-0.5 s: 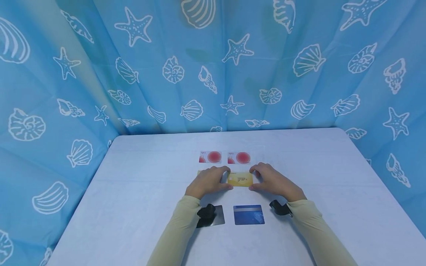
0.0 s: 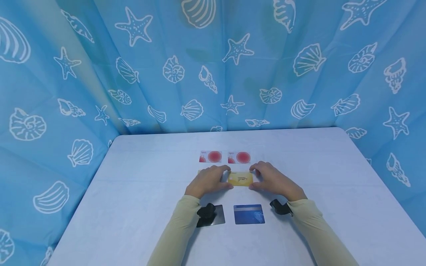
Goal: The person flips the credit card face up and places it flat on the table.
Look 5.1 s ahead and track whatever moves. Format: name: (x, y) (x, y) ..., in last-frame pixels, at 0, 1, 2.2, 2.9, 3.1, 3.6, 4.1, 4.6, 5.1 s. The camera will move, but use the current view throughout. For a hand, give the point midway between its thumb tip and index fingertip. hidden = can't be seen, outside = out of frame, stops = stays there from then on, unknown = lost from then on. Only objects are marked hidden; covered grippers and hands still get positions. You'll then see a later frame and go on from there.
left hand: (234, 177) (218, 170) (205, 207) (205, 213) (205, 212) (206, 212) (208, 208) stops
right hand: (251, 178) (243, 165) (220, 204) (223, 211) (223, 211) (224, 211) (226, 210) stops

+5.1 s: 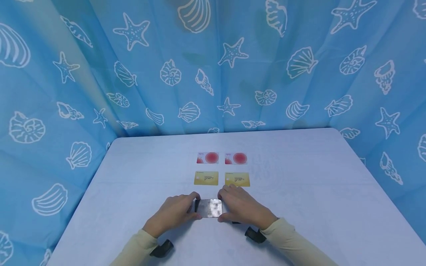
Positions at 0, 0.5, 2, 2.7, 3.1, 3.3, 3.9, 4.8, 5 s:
left hand: (204, 205) (204, 206) (217, 200) (214, 204) (207, 206) (207, 206) (205, 203) (211, 199) (214, 199)

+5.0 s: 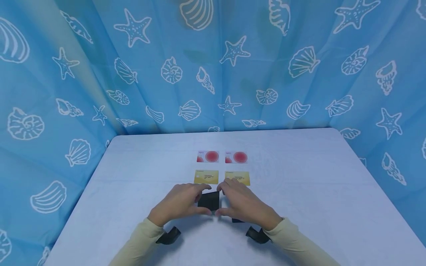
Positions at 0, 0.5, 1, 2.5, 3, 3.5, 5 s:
black credit card: (209, 201) (209, 200) (209, 200) (211, 198) (211, 198) (208, 194) (204, 194)
left hand: (214, 199) (217, 199) (218, 198) (216, 195) (215, 194) (209, 188) (199, 192)

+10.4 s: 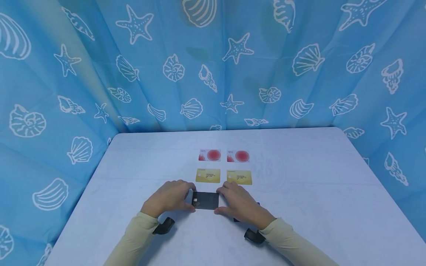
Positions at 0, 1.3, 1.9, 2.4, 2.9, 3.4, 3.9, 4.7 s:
blue credit card: (237, 220) (237, 220) (237, 220) (237, 220) (249, 220) stops
left hand: (199, 199) (214, 181) (231, 199) (236, 208) (238, 211) stops
right hand: (219, 200) (246, 175) (258, 189) (255, 203) (257, 208) stops

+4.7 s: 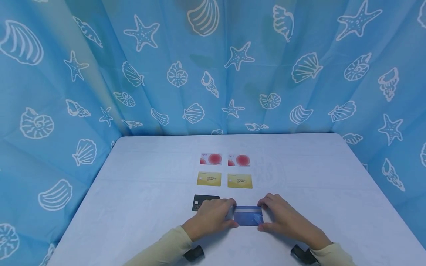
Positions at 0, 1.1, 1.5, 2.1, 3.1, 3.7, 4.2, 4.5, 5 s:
blue credit card: (248, 216) (248, 214) (248, 212) (247, 209) (246, 209) (245, 207) (244, 205) (243, 204) (243, 202)
left hand: (239, 212) (241, 210) (243, 208) (248, 206) (252, 207) (252, 205) (250, 203) (250, 200) (249, 198)
right hand: (258, 214) (258, 211) (257, 209) (255, 206) (251, 205) (247, 205) (246, 203) stops

